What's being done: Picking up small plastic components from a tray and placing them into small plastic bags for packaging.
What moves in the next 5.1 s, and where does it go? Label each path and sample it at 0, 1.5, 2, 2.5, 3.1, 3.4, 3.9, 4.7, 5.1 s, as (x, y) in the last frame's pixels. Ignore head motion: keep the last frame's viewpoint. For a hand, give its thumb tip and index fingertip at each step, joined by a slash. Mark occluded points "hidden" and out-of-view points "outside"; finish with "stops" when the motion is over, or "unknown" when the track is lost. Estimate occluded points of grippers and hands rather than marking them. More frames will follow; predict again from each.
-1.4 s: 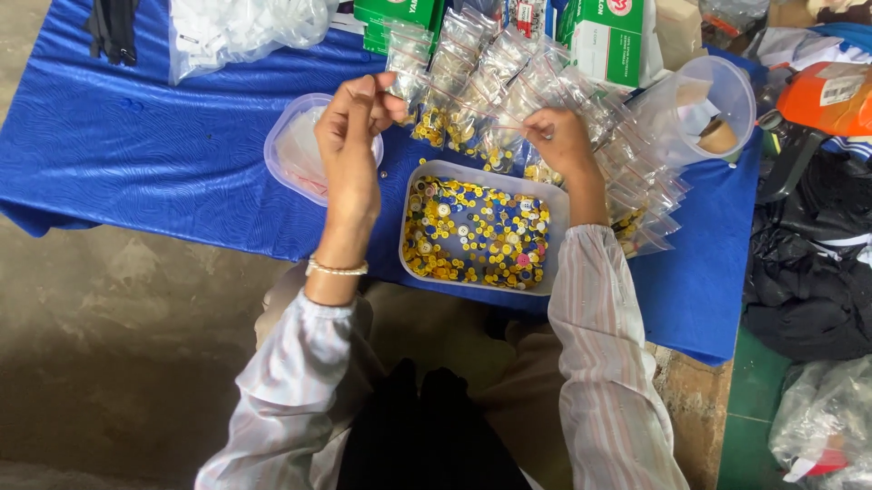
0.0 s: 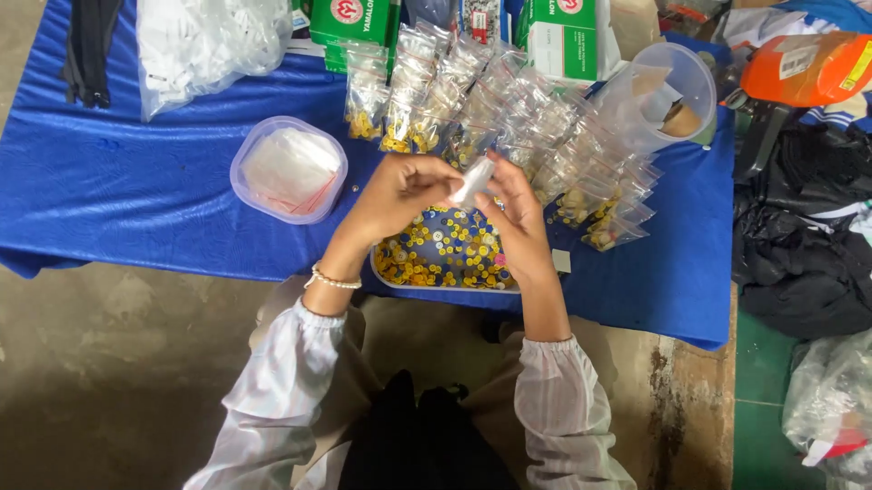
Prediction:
small clear zip bag: (471, 182) (460, 179) (462, 169) (475, 183) (492, 197) (475, 193) (447, 174) (466, 210) (467, 212)
left hand: (451, 187)/(472, 183) (472, 208)/(474, 209) (466, 195)/(455, 204) (485, 219)/(477, 194) (483, 232)/(493, 199) (474, 202)/(474, 188) (465, 194)/(455, 154) (468, 225)/(468, 197) (474, 230)/(469, 201)
right hand: (478, 192)/(483, 160) (470, 196)/(473, 197) (495, 193)/(486, 187) (488, 196)/(489, 183) (477, 218)/(493, 202) (492, 199)/(497, 184) (378, 265)/(387, 225) (496, 215)/(490, 199) (492, 207)/(483, 190)

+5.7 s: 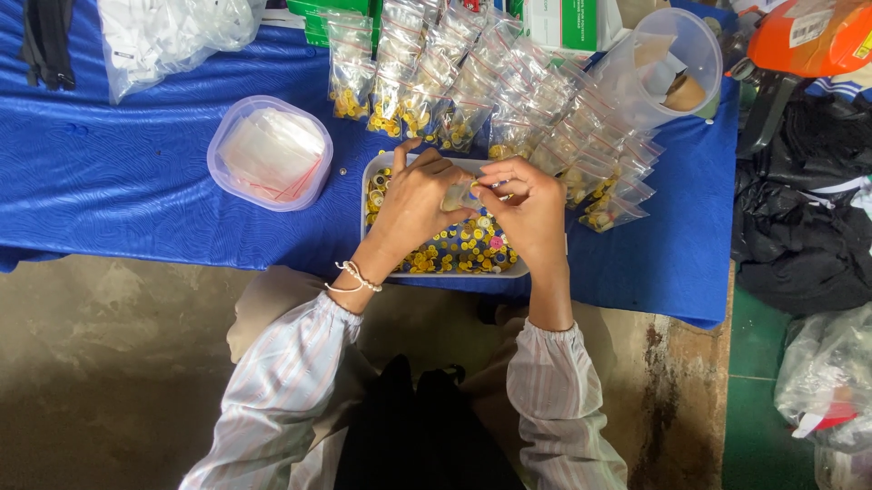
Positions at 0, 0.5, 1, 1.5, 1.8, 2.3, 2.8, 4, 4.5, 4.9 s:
small clear zip bag: (459, 195) (460, 166) (462, 169) (452, 173) (467, 194) (472, 196) (470, 190) (451, 157) (452, 157) (456, 170)
pinch of small yellow and white buttons: hidden hidden hidden (452, 225) (503, 194) (488, 192) hidden hidden hidden hidden
left hand: (468, 214)/(466, 181) (465, 188)/(458, 149) (473, 191)/(466, 147) (455, 192)/(454, 157) (468, 213)/(470, 181) (478, 216)/(475, 185) (475, 208)/(471, 176) (462, 168)/(451, 131) (462, 176)/(454, 141) (460, 181)/(456, 154)
right hand: (481, 190)/(479, 169) (480, 208)/(482, 200) (395, 255)/(396, 220) (444, 234)/(438, 226) (491, 200)/(492, 183) (493, 192)/(485, 179) (499, 182)/(486, 168) (404, 234)/(412, 236) (400, 241)/(410, 243) (484, 181)/(482, 168)

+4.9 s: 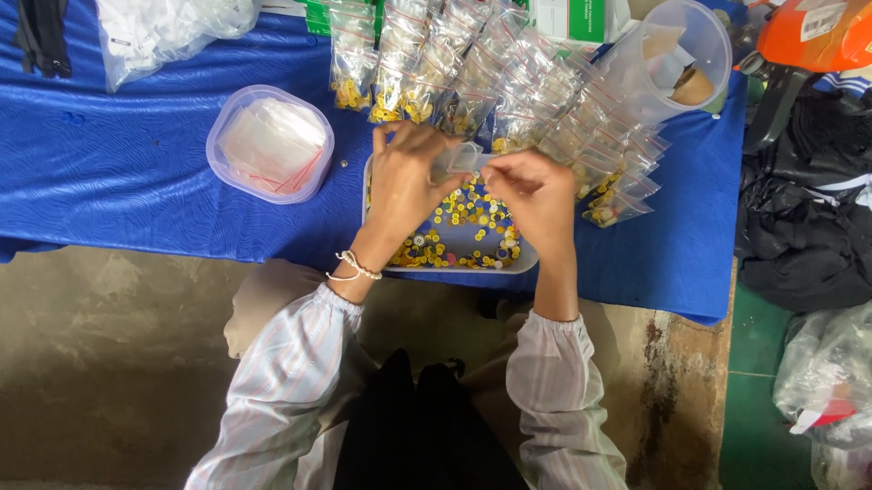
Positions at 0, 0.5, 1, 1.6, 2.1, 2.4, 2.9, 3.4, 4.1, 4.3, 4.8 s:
small clear zip bag: (459, 162) (467, 161) (494, 144) (482, 171) (412, 105) (416, 109) (427, 106) stops
small clear zip bag: hidden hidden hidden hidden hidden hidden hidden hidden (458, 183) (476, 183) (476, 156)
left hand: (462, 174)/(459, 146) (482, 177)/(461, 157) (479, 182)/(480, 161) (477, 165)/(487, 152) (408, 98)/(413, 103) (404, 97)/(402, 106) (408, 83)/(392, 66) (287, 176)/(284, 163) (442, 176)/(462, 165) (454, 174)/(459, 178) (458, 157)/(463, 153)
right hand: (487, 174)/(486, 160) (485, 190)/(502, 127) (499, 163)/(495, 158) (496, 158)/(492, 162) (534, 141)/(526, 138) (523, 140)/(517, 135) (531, 146)/(525, 141) (499, 143)/(495, 141) (452, 187)/(452, 165) (478, 182)/(469, 178) (489, 170)/(496, 168)

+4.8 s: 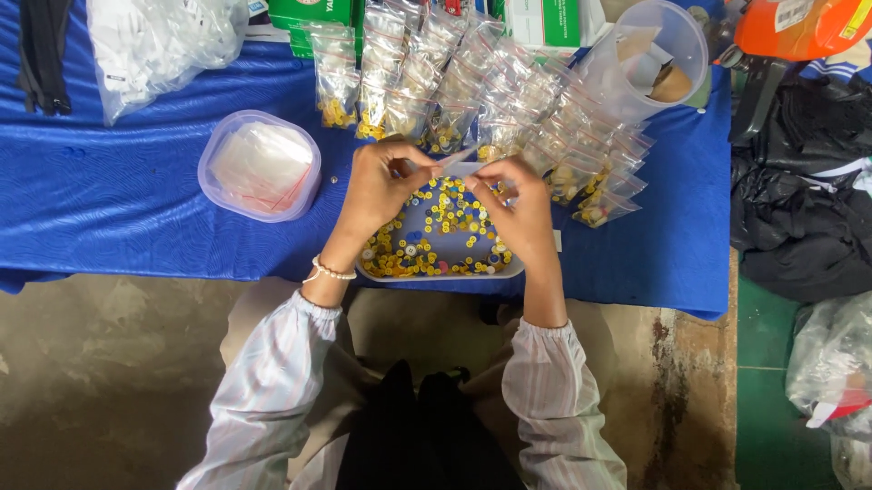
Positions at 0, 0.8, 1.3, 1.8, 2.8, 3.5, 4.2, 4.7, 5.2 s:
small clear zip bag: (454, 166) (455, 153) (453, 154) (456, 159) (393, 144) (407, 165) (457, 198) (451, 198) (430, 171)
left hand: (435, 169)/(440, 164) (457, 185)/(443, 196) (460, 189)/(449, 197) (420, 157)/(428, 140) (414, 166)/(397, 108) (426, 186)/(419, 124) (453, 217)/(464, 165) (459, 217)/(466, 150) (452, 189)/(427, 112)
right hand: (468, 179)/(474, 177) (472, 181)/(465, 171) (468, 181)/(463, 172) (492, 175)/(485, 165) (382, 207)/(392, 167) (389, 225)/(380, 202) (463, 190)/(458, 176) (473, 184)/(458, 171) (474, 193)/(466, 183)

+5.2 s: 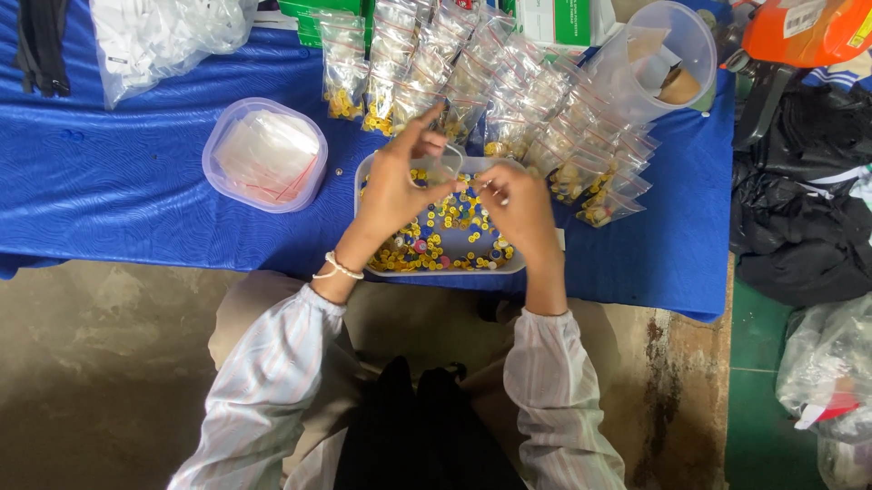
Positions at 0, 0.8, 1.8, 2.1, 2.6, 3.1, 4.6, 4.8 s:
small clear zip bag: (440, 165) (446, 153) (474, 189) (473, 192) (472, 189) (469, 173) (473, 187) (472, 187)
left hand: (461, 183)/(440, 104) (470, 177)/(435, 94) (476, 217)/(493, 154) (476, 215)/(490, 150) (476, 213)/(489, 148) (484, 193)/(458, 115) (480, 208)/(482, 143) (477, 199)/(481, 140)
right hand: (481, 188)/(474, 178) (386, 251)/(386, 239) (486, 184)/(484, 169) (503, 186)/(482, 170) (493, 183)/(481, 171) (508, 169)/(499, 149) (487, 183)/(486, 165) (464, 197)/(468, 180)

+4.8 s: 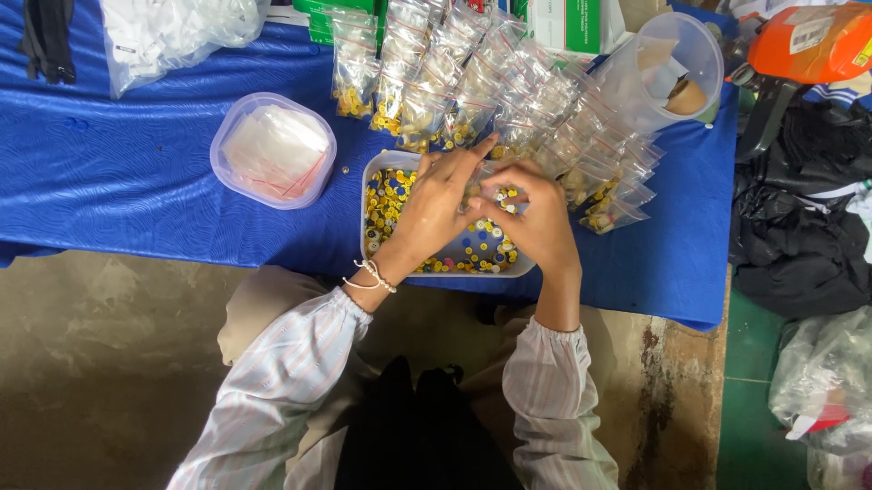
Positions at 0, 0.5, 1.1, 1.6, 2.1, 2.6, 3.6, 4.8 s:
small clear zip bag: (484, 188) (474, 180) (524, 117) (480, 117) (481, 123) (481, 123) (481, 123) hidden
small clear zip bag: hidden hidden hidden hidden hidden (440, 183) (460, 141) (477, 126)
left hand: (487, 200)/(494, 142) (474, 190)/(472, 156) (377, 142)/(376, 112) (306, 170)/(299, 147) (298, 169)/(295, 169) (422, 172)/(437, 174) (466, 184)/(473, 181) (465, 137)/(453, 125)
right hand: (475, 198)/(480, 181) (518, 175)/(512, 164) (565, 101)/(554, 90) (491, 133)/(486, 129) (507, 161)/(503, 139) (445, 198)/(459, 136) (467, 174)/(474, 177) (487, 157)/(490, 148)

